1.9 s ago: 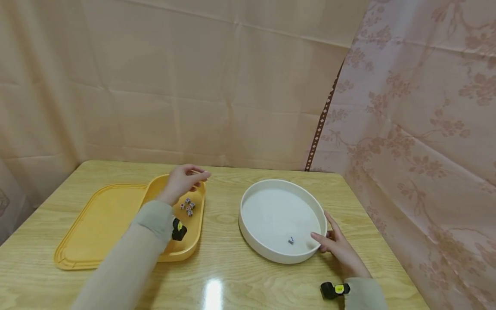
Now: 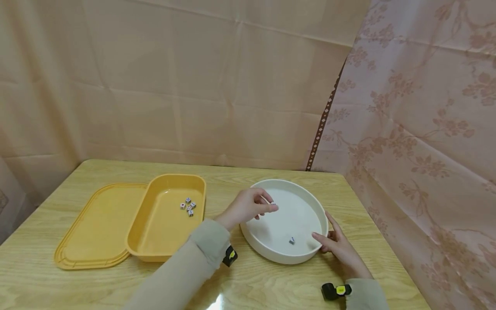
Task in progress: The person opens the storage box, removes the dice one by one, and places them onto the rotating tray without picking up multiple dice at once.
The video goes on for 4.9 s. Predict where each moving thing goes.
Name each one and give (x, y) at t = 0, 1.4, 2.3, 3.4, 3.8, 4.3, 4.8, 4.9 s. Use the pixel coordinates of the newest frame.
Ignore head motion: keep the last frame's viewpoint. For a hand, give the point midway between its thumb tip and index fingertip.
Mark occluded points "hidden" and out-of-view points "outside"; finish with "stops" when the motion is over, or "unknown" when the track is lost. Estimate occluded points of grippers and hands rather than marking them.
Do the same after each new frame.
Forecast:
small white die: (274, 204) (289, 235) (287, 238) (301, 252) stops
left hand: (276, 207) (291, 238) (289, 242) (290, 232) (284, 217) (272, 197) (252, 182) (247, 180)

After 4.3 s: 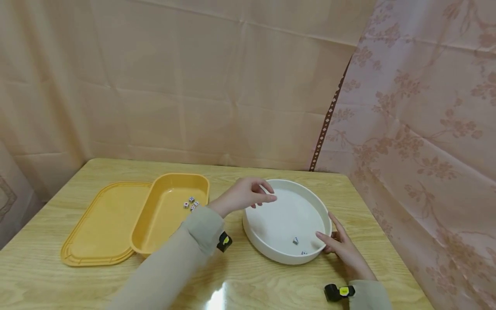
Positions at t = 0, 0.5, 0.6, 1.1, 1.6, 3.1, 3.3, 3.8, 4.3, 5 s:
small white die: (186, 205) (186, 205) (186, 205) (186, 205) (186, 205) (186, 205) (186, 204) (185, 200) (182, 190) (200, 174)
left hand: (275, 197) (255, 182) (250, 180) (219, 178) (202, 187) (189, 206) (189, 207) (188, 203) (185, 194) (202, 176)

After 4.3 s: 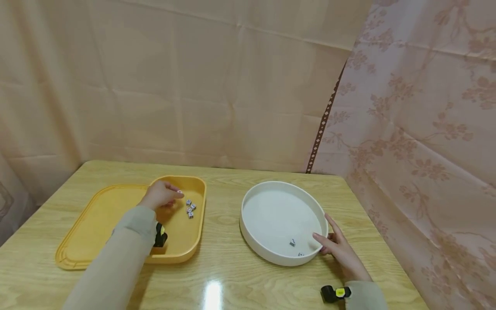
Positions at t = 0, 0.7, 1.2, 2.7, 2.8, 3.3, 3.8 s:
small white die: (179, 192) (197, 175) (215, 174) (258, 204) (259, 206) (272, 215) (279, 226)
left hand: (182, 196) (200, 177) (218, 176) (260, 207) (262, 209) (274, 217) (282, 228)

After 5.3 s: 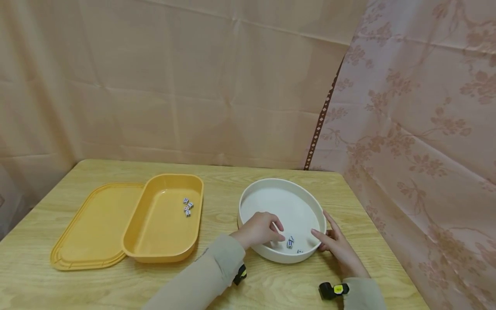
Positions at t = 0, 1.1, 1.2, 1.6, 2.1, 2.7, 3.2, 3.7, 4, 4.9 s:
left hand: (284, 237) (268, 201) (265, 197) (247, 187) (228, 178) (210, 176) (200, 177) (195, 180) (192, 182) (189, 194)

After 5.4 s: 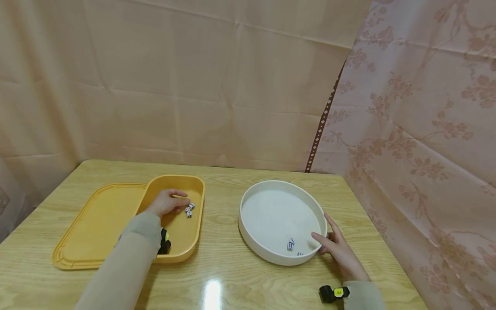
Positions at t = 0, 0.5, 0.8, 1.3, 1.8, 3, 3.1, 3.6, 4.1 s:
left hand: (190, 199) (190, 202) (190, 203) (189, 205) (190, 204) (194, 190) (196, 188) (204, 178) (217, 177)

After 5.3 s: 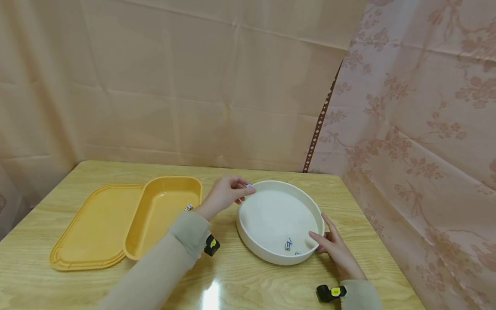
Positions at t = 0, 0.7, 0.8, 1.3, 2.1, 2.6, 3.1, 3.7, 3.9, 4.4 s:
small white die: (250, 186) (264, 202) (266, 204) (271, 213) (269, 233) stops
left hand: (254, 189) (268, 205) (270, 207) (275, 216) (274, 221) (274, 218) (267, 205) (250, 190) (239, 184) (217, 179)

